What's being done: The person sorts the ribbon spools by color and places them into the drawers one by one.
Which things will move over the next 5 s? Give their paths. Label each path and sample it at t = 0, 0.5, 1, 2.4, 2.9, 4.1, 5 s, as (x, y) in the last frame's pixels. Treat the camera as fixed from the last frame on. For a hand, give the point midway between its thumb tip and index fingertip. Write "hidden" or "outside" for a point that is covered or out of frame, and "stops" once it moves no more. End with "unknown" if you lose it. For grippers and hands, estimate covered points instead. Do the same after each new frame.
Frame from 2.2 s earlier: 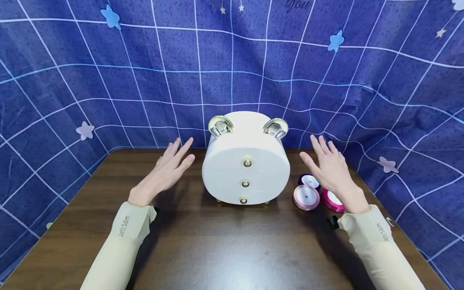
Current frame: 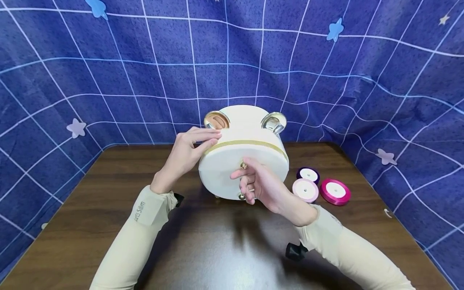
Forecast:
white top drawer with arched front: (244, 162) (244, 174) (248, 184) stops
light pink ribbon spool: (305, 190) (305, 190) (305, 190) (305, 191) (301, 190) (297, 150) (260, 153)
right hand: (233, 168) (234, 184) (238, 197) (296, 176) (293, 186) (281, 148) (243, 152)

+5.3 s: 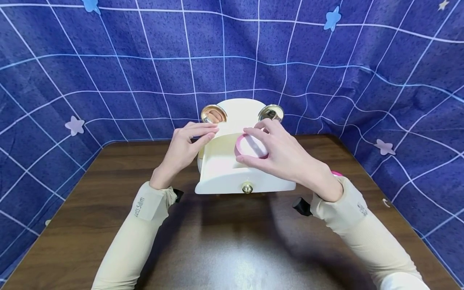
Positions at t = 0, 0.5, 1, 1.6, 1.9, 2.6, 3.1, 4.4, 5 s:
white top drawer with arched front: (246, 180) (246, 180) (246, 181) (245, 172) (244, 166) (243, 156) (243, 150) stops
light pink ribbon spool: (252, 147) (249, 160) (249, 160) (249, 160) (249, 160) (249, 160) hidden hidden hidden
right hand: (237, 146) (254, 175) (235, 196) (235, 184) (235, 177) (234, 164) (234, 158) (231, 179) (232, 194)

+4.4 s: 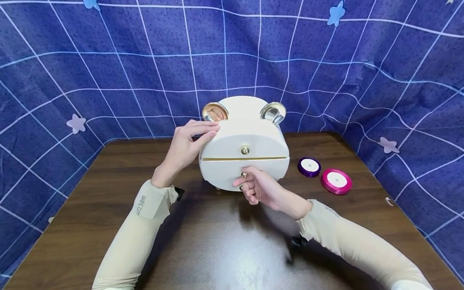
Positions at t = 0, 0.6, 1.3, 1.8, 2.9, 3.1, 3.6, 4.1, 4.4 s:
white rectangular middle drawer: (244, 171) (245, 181) (245, 194) (247, 201) stops
right hand: (233, 178) (233, 193) (235, 210) (236, 218) (278, 170) (294, 141) (294, 156) (294, 163) (293, 161)

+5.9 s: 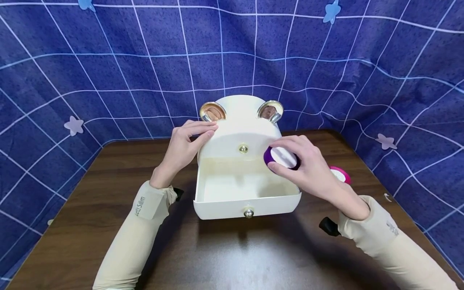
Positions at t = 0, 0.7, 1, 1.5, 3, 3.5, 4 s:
white rectangular middle drawer: (248, 202) (248, 202) (248, 202) (248, 202) (246, 196) (245, 187) (245, 179)
dark purple ribbon spool: (282, 159) (253, 175) (250, 180) stops
right hand: (265, 156) (237, 174) (237, 176) (241, 235) (236, 211) (235, 201) (234, 192)

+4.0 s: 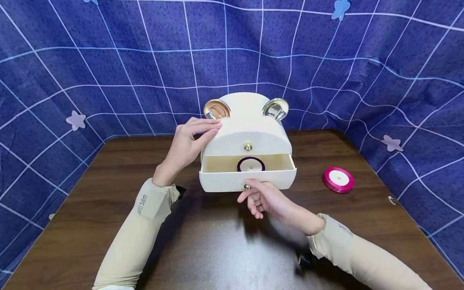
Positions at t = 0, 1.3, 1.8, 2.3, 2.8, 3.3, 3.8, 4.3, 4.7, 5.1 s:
white rectangular middle drawer: (247, 179) (246, 167) stops
white bottom drawer with curved base: hidden (240, 184) (244, 183) (244, 183) (244, 185) (246, 193) (247, 202) (249, 205) stops
right hand: (236, 192) (235, 180) (233, 188) (234, 189) (235, 194) (236, 207) (237, 218) (239, 225) (264, 199) (312, 160)

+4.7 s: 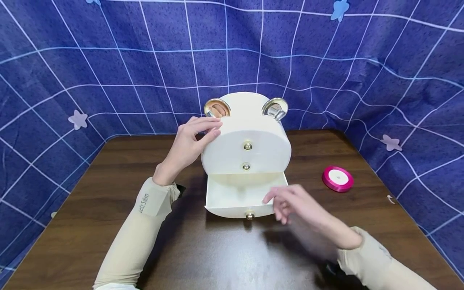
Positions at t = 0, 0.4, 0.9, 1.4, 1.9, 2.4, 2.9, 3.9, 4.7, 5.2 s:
magenta ribbon spool: (337, 179) (337, 179) (337, 178) (335, 177) (330, 176) (322, 171) (312, 169) (282, 180) (263, 186) (254, 188)
right hand: (264, 197) (312, 159) (326, 169) (324, 175) (320, 172) (312, 167) (301, 166) (271, 178) (250, 185) (242, 188)

